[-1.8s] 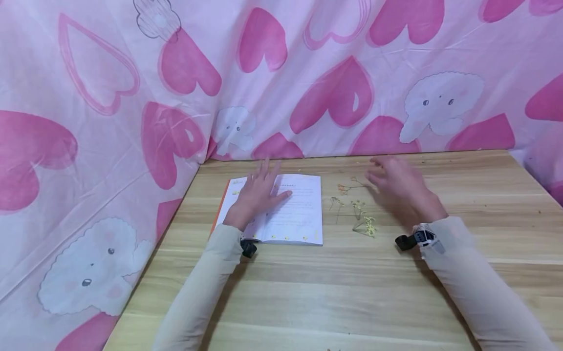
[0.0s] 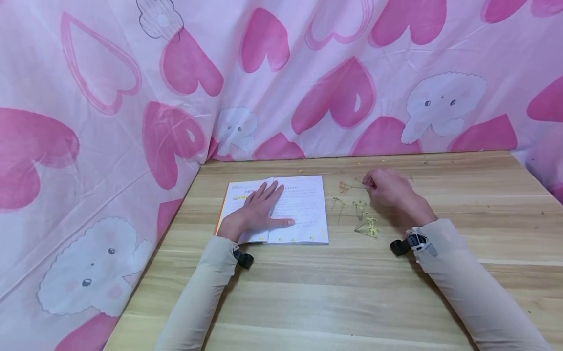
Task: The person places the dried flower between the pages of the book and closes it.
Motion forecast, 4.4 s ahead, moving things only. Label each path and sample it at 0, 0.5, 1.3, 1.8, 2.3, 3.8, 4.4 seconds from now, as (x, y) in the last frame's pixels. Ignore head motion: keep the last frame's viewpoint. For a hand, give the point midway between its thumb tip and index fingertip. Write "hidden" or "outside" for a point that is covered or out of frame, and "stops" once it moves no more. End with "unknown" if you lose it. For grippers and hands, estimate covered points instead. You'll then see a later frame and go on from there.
orange dried flower sprig: (349, 186) (344, 185) (292, 200) (289, 202) (290, 201) hidden hidden
right hand: (368, 186) (356, 182) (309, 197) (307, 197) (316, 190) (320, 179) (316, 186)

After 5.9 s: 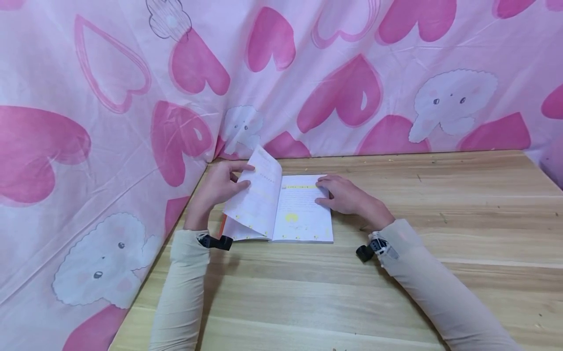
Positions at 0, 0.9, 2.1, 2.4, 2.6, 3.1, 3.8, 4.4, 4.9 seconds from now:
left hand: (250, 176) (236, 188) (290, 195) stops

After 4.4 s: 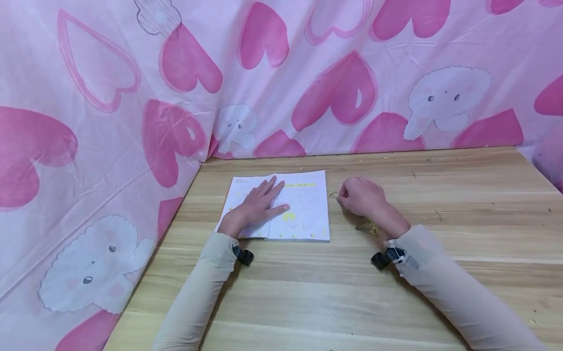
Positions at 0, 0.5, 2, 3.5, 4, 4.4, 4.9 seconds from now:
small dried flower stem: (333, 196) (335, 196) (302, 195) hidden (300, 195) (300, 195) hidden
right hand: (342, 201) (349, 204) (308, 201) (318, 192) (318, 192) (323, 183) (320, 187)

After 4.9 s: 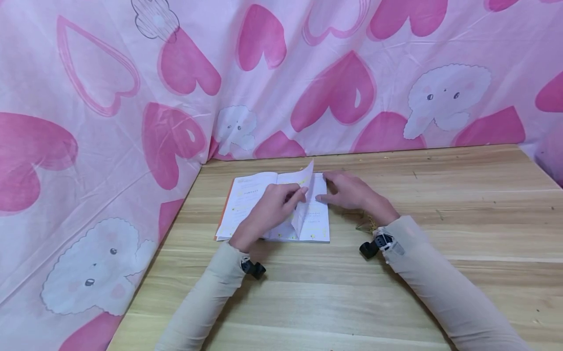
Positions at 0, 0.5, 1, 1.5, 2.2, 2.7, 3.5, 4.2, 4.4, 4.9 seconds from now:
left hand: (308, 198) (301, 184) (289, 173) (270, 169) (244, 175) (237, 194) (281, 195) stops

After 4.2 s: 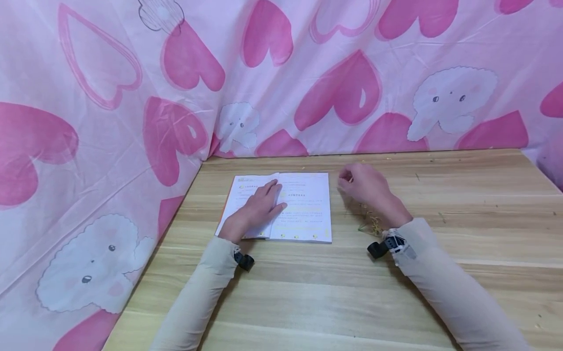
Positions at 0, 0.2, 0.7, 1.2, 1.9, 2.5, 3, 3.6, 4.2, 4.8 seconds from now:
small yellow dried flower stem: hidden hidden (345, 202) (342, 200) (340, 201) (340, 199) (324, 192) (310, 191) (304, 190) (291, 198)
right hand: (341, 182) (349, 197) (349, 207) (355, 210) (351, 209) (352, 209) (331, 199) (316, 196) (307, 195) (303, 208)

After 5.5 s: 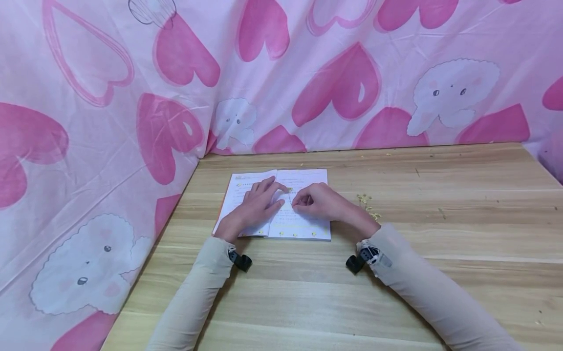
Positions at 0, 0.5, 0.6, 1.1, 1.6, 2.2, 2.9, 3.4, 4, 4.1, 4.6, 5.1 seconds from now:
left hand: (286, 198) (287, 193) (286, 190) (320, 211) (326, 216) (314, 202) (276, 186) (265, 181) (242, 184) (241, 185) (269, 181) (272, 189)
right hand: (295, 209) (302, 198) (309, 191) (324, 181) (324, 181) (327, 174) (325, 179) (324, 180) unknown

